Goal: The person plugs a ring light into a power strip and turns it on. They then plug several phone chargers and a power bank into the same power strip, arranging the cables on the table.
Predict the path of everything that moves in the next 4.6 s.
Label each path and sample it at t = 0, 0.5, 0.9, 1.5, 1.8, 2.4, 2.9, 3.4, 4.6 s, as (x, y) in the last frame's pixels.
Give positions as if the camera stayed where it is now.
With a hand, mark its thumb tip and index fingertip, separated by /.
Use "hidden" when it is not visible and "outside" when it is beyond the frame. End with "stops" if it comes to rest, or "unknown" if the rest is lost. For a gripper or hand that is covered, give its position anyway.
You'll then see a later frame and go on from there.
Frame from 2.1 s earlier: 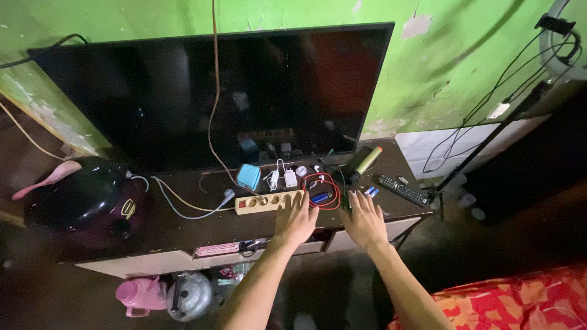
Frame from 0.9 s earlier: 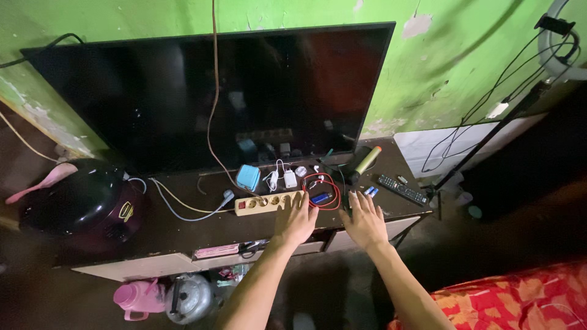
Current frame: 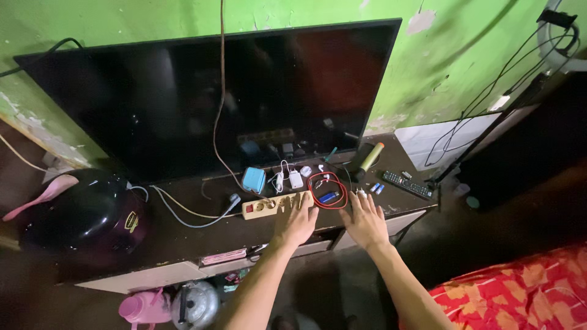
ring light on tripod: (565, 37) (565, 37) (565, 37) (565, 37) (565, 37) (565, 37) (565, 37) (586, 47) outside
white plug adapter with black cable: (500, 103) (500, 103) (500, 103) (500, 103) (500, 103) (500, 103) (500, 103) (500, 103) (539, 107)
left hand: (315, 207)/(304, 194) (309, 210)/(299, 194) (321, 206)/(313, 189) (407, 183)/(392, 166) (451, 169)/(436, 152) (494, 132)/(484, 116) (505, 103)/(497, 89) (515, 73)/(511, 65) (533, 22)/(529, 22)
right hand: (341, 211)/(353, 191) (337, 211)/(350, 190) (352, 208)/(366, 189) (440, 190)/(454, 174) (494, 182)/(509, 167) (553, 149)/(573, 133) (571, 112)/(576, 106) (567, 76)/(569, 77) outside

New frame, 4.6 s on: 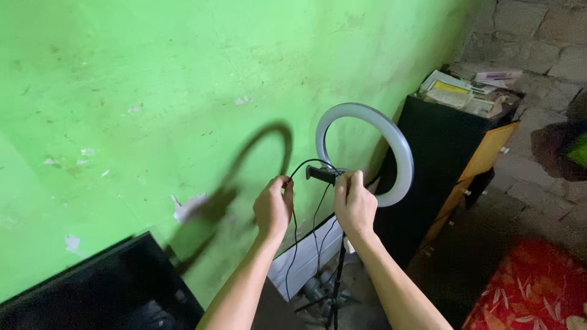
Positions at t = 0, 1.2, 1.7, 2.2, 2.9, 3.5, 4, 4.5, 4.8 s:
ring light on tripod: (364, 154) (353, 137) stops
white plug adapter with black cable: (349, 244) (257, 318) outside outside outside outside outside outside outside
left hand: (290, 181)/(287, 179) (258, 321)/(257, 309) outside outside outside outside outside outside outside
right hand: (341, 181)/(347, 179) (242, 246)/(248, 247) (212, 325)/(220, 319) outside outside outside outside outside outside

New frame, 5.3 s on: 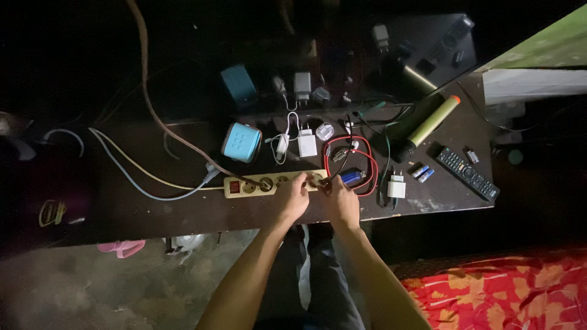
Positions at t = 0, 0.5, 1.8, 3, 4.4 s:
left hand: (302, 188)/(306, 178) (303, 189)/(306, 176) (307, 187)/(309, 172) (519, 179)/(530, 162) outside
right hand: (322, 185)/(332, 186) (323, 185)/(331, 184) (333, 191)/(346, 177) outside outside

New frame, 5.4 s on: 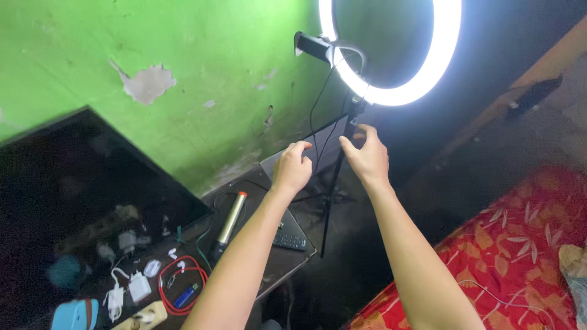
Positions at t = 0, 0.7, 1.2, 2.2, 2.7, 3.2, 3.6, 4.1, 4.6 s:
ring light on tripod: (390, 44) (374, 27) (374, 27) (374, 27) hidden hidden hidden hidden hidden
left hand: (304, 157)/(308, 145) (254, 202)/(254, 188) (210, 237)/(208, 223) (94, 299)/(92, 284) outside/(48, 317) outside outside outside outside
right hand: (342, 141)/(362, 127) (294, 196)/(321, 171) (253, 216)/(270, 183) (153, 263)/(170, 229) (109, 295)/(127, 261) (55, 313)/(60, 290) (29, 326)/(30, 315) outside/(29, 327) (31, 329)/(34, 319)

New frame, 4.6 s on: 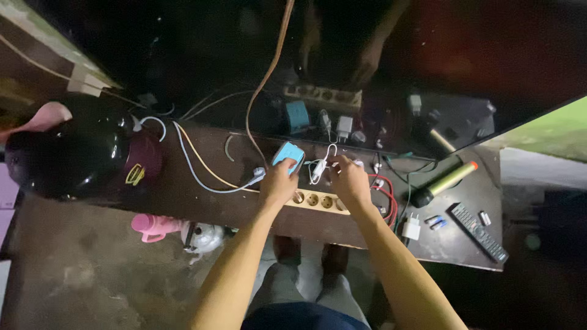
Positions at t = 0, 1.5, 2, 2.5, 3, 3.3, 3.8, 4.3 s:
white charger with white cable: (318, 171) (325, 175) (329, 174) (328, 174) (328, 176) (339, 170) (350, 167) (336, 184)
left hand: (294, 173)/(293, 162) (312, 182)/(314, 174) (311, 180)/(311, 176) (320, 174)/(316, 173) (314, 175)/(313, 174) (314, 177)/(313, 175) (308, 175)/(308, 169) (309, 189)/(307, 190)
right hand: (330, 169)/(331, 160) (322, 177)/(340, 167) (325, 177)/(337, 168) (335, 173)/(338, 167) (333, 171)/(332, 176) (347, 164)/(346, 169) (348, 160)/(357, 157) (332, 178)/(344, 173)

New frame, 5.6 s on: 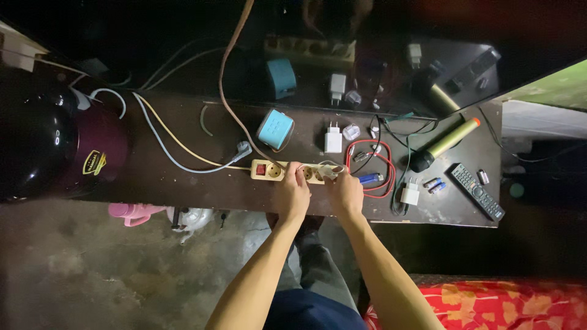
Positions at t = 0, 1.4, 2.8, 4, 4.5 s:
light blue boxy power bank: (275, 129) (275, 129) (275, 129) (280, 120) (306, 126)
left hand: (301, 167)/(303, 167) (313, 149)/(312, 149) (312, 144)/(313, 144) (288, 135)/(265, 114) (310, 130)/(288, 113)
right hand: (326, 177)/(337, 172) (310, 194)/(309, 189) (318, 130)/(319, 126) (312, 130)/(315, 126) (325, 130)/(330, 127)

